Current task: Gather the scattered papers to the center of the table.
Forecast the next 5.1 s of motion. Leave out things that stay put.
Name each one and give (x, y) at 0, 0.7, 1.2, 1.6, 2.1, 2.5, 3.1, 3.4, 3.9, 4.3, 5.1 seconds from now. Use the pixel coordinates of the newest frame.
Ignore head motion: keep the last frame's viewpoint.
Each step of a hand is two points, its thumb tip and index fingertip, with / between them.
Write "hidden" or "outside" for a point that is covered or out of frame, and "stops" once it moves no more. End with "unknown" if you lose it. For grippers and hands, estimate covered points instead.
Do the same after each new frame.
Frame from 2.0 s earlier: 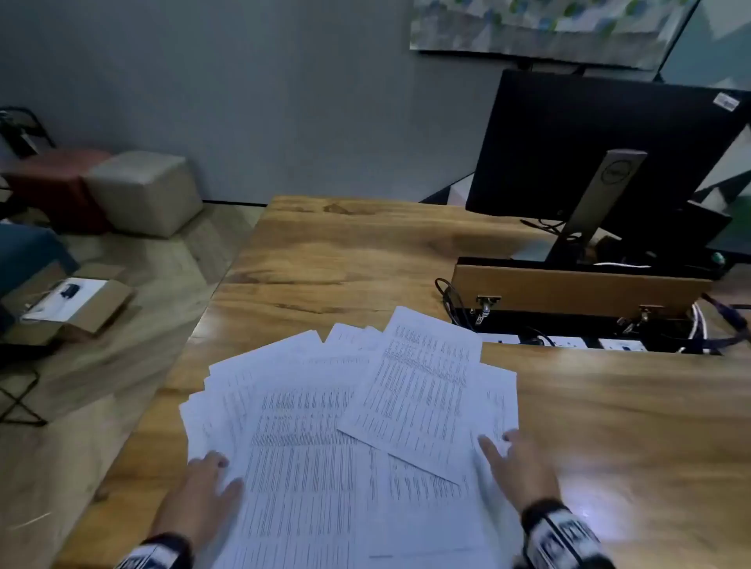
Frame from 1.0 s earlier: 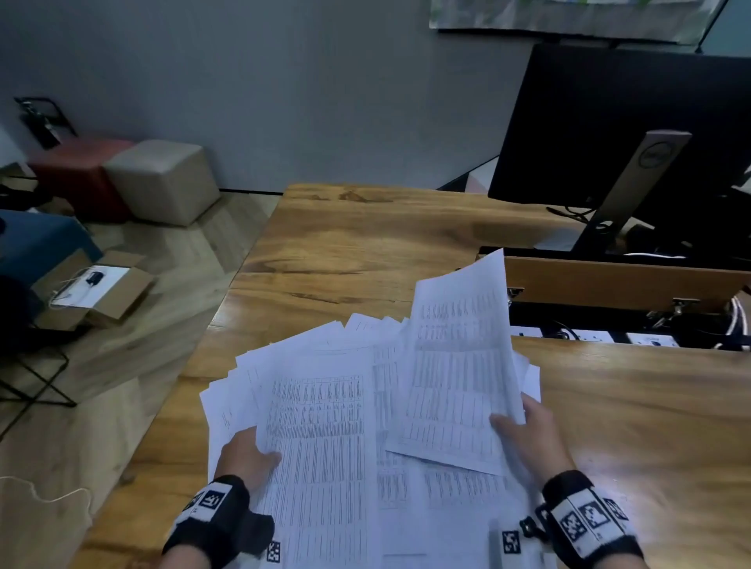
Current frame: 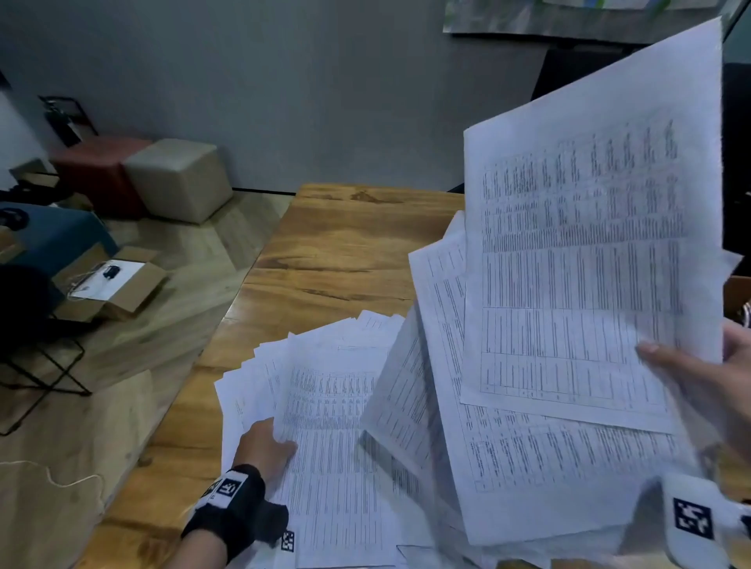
stack of printed papers: (569, 328) (436, 404) (455, 435) (480, 427) (436, 430) (481, 434) (492, 430) (490, 433) (492, 425) (495, 414) (452, 438)
printed paper sheets: (334, 446) (320, 420) (307, 398) (401, 377) (430, 441) hidden hidden hidden hidden hidden hidden
printed paper sheets: hidden hidden hidden hidden hidden (354, 395) (331, 402) (323, 400) (317, 373) (396, 394) hidden
left hand: (291, 442)/(294, 439) (342, 417)/(344, 427) (260, 387)/(265, 387) (359, 401)/(349, 381) (378, 450)/(371, 418) (357, 426)/(303, 404) (291, 438)/(279, 432) (295, 440)/(267, 420) (275, 367)/(280, 357) (351, 370)/(354, 350) (336, 434)/(307, 426)
right hand: (643, 346)/(643, 326) (484, 400)/(479, 389) (493, 454)/(491, 444) (480, 461)/(478, 448) (455, 435)/(456, 434) (516, 457)/(509, 447) (529, 455)/(521, 439) (527, 452)/(518, 437) (531, 444)/(521, 427) (495, 448)/(491, 434) (491, 460)/(489, 440)

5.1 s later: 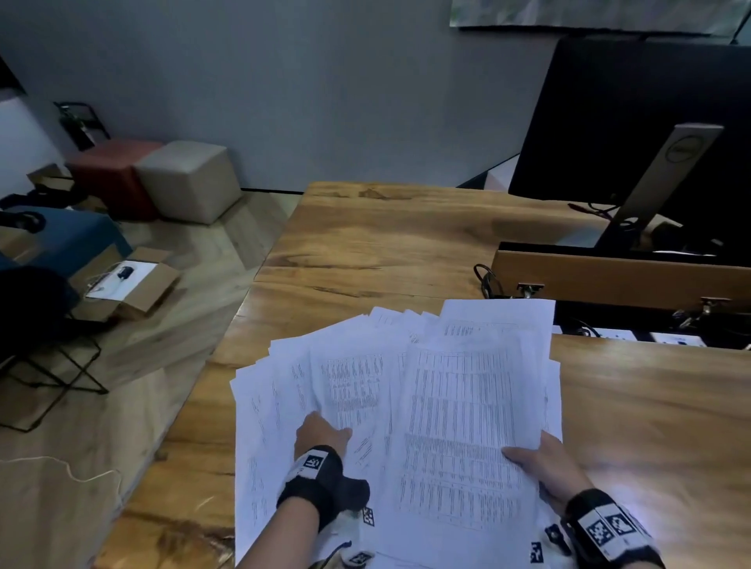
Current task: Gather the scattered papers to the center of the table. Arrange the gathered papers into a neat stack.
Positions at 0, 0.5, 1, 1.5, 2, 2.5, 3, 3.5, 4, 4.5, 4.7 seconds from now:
stack of printed papers: (464, 434) (477, 437) (473, 440) (467, 435) (463, 435) (495, 438) (450, 452) (478, 450) (471, 447) (464, 452) (464, 449)
printed paper sheets: (352, 399) (345, 406) (345, 370) (337, 341) (299, 310) (396, 409) (440, 457) hidden hidden hidden hidden
printed paper sheets: hidden hidden hidden hidden hidden hidden hidden (380, 395) (359, 391) (356, 391) (352, 372)
left hand: (348, 429)/(318, 421) (320, 431)/(282, 412) (293, 379)/(304, 369) (283, 335)/(278, 349) (260, 299)/(248, 325) (357, 380)/(346, 360) (379, 406)/(382, 407) (365, 409)/(346, 374) (338, 386)/(325, 366) (326, 376)/(326, 358) (315, 355)/(317, 354)
right hand: (504, 455)/(501, 436) (521, 457)/(517, 440) (516, 457)/(510, 440) (512, 453)/(506, 436) (510, 455)/(503, 440) (503, 455)/(499, 440) (479, 464)/(480, 448) (527, 475)/(518, 446) (518, 464)/(509, 439) stops

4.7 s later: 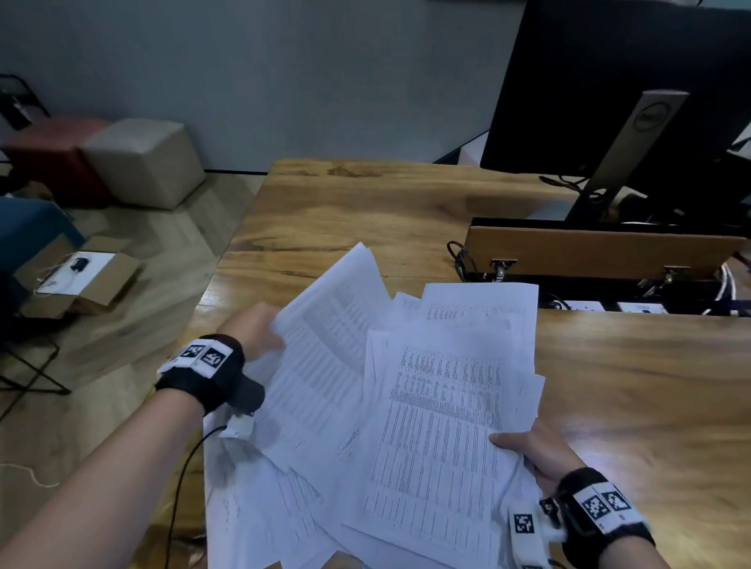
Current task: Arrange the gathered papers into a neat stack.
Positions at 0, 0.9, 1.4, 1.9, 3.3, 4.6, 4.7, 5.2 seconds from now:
stack of printed papers: (440, 428) (435, 430) (447, 422) (451, 426) (472, 434) (473, 441) (473, 441) (500, 423)
printed paper sheets: (323, 358) (423, 441) hidden hidden hidden hidden hidden hidden
printed paper sheets: hidden (314, 353) (314, 353) (315, 357) (309, 378) (323, 434) (325, 428) (376, 368)
left hand: (282, 343)/(284, 341) (369, 422)/(359, 381) (304, 392)/(251, 346) (294, 388)/(239, 349) (257, 371)/(253, 373) (291, 428)/(276, 422) (276, 415)/(268, 407) (311, 322)/(315, 299)
right hand: (490, 443)/(483, 419) (478, 408)/(464, 412) (487, 436)/(481, 411) (491, 437)/(485, 411) (508, 451)/(501, 424) (500, 446)/(492, 421) (501, 445)/(492, 422) (507, 428)/(500, 408)

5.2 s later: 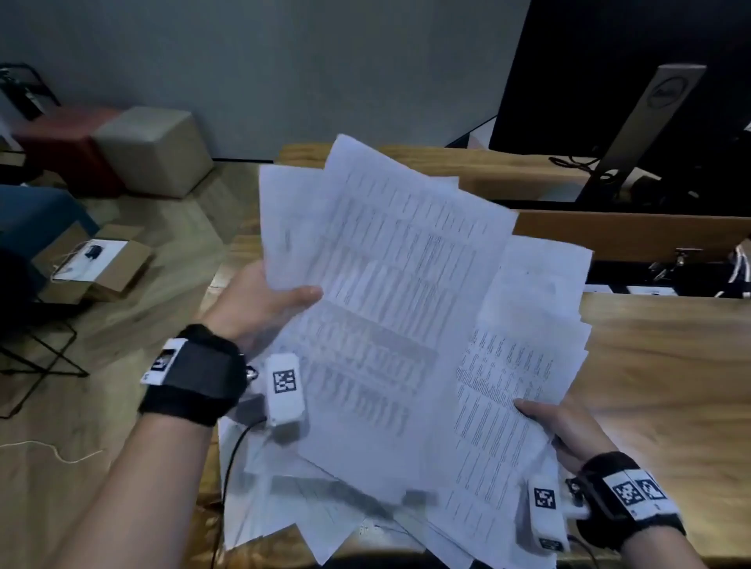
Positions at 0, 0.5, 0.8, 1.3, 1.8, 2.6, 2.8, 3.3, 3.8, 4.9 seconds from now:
stack of printed papers: (505, 399) (471, 383) (444, 415) (456, 406) (471, 406) (515, 409) (509, 407) (507, 407) (501, 401) (527, 396)
printed paper sheets: (381, 317) (435, 400) (433, 416) hidden hidden hidden hidden hidden hidden hidden
printed paper sheets: hidden (288, 392) (288, 392) (301, 397) (320, 382) (397, 360) (397, 358) (410, 359) (382, 326) (441, 324)
left hand: (319, 296)/(323, 274) (391, 367)/(360, 342) (395, 373)/(377, 365) (309, 412)/(239, 417) (309, 384)/(305, 365) (394, 388)/(347, 347) (389, 385)/(353, 360) (391, 383)/(372, 361) (332, 328)/(337, 324) (395, 324)/(398, 314)
right hand: (512, 403)/(504, 385) (491, 388)/(474, 380) (466, 429)/(467, 409) (493, 423)/(487, 399) (517, 416)/(510, 394) (554, 426)/(546, 399) (551, 426)/(542, 400) (547, 429)/(539, 405) (538, 422)/(530, 402) (512, 409)/(510, 404)

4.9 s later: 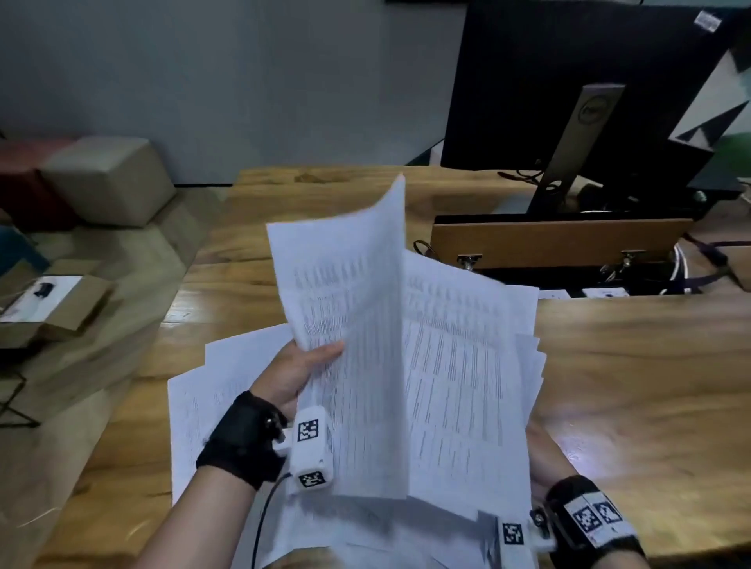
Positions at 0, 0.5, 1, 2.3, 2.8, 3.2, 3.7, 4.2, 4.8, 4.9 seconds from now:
stack of printed papers: (487, 411) (449, 421) (471, 417) (492, 409) (473, 415) (495, 405) (450, 424) (477, 418) (472, 415) (463, 415)
printed paper sheets: (381, 352) (403, 423) hidden hidden hidden hidden hidden hidden hidden hidden
printed paper sheets: hidden hidden (344, 368) (374, 378) (309, 319) (401, 385) (433, 425) hidden hidden hidden
printed paper sheets: hidden hidden hidden hidden hidden hidden (323, 374) (339, 388) (306, 412) (305, 413)
left hand: (348, 350)/(353, 339) (359, 378)/(343, 372) (332, 398)/(278, 369) (345, 406)/(321, 382) (281, 333)/(273, 306) (348, 402)/(341, 351) (346, 399)/(318, 399) (324, 424)/(280, 409) (272, 433)/(208, 427) (277, 433)/(197, 427)
right hand: (473, 426)/(472, 420) (515, 393)/(479, 398) (508, 441)/(502, 414) (530, 434)/(522, 408) (511, 438)/(502, 413) (491, 442)/(485, 424) (483, 453)/(476, 426) (510, 448)/(499, 420) (505, 446)/(497, 417) (499, 443)/(489, 414)

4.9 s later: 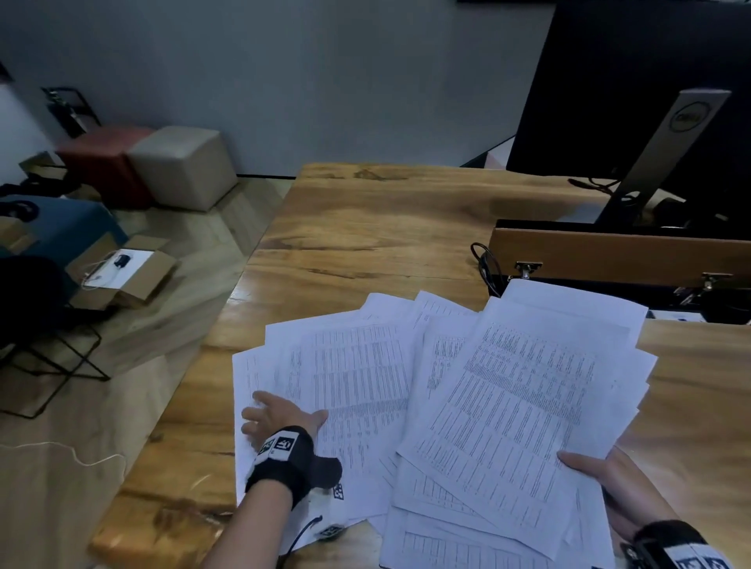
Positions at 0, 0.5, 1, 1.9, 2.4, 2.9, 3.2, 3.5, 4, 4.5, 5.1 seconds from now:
stack of printed papers: (516, 422) (504, 420) (544, 428) (538, 436) (547, 433) (565, 437) (572, 439) (570, 439) (569, 437) (564, 435) (560, 434)
printed paper sheets: (354, 399) (338, 381) (436, 383) hidden hidden hidden hidden hidden hidden hidden hidden
printed paper sheets: hidden hidden hidden (311, 415) (303, 407) (361, 412) (380, 405) (383, 414) (381, 411) (372, 411) (370, 390)
left hand: (328, 414)/(256, 397) (292, 380)/(296, 361) (374, 360)/(375, 320) (311, 413)/(253, 403) (267, 396)/(265, 383) (352, 347)/(356, 349) (397, 362)/(409, 346) (404, 380)/(411, 342) (392, 366)/(389, 363) (411, 353)/(404, 346) (371, 321)/(377, 314)
right hand: (555, 456)/(545, 426) (540, 454)/(527, 427) (522, 457)/(511, 430) (569, 456)/(563, 426) (584, 461)/(575, 432) (598, 472)/(589, 441) (606, 476)/(598, 441) (605, 481)/(596, 448) (605, 478)/(596, 447) (598, 476)/(592, 447) (591, 474)/(585, 445)

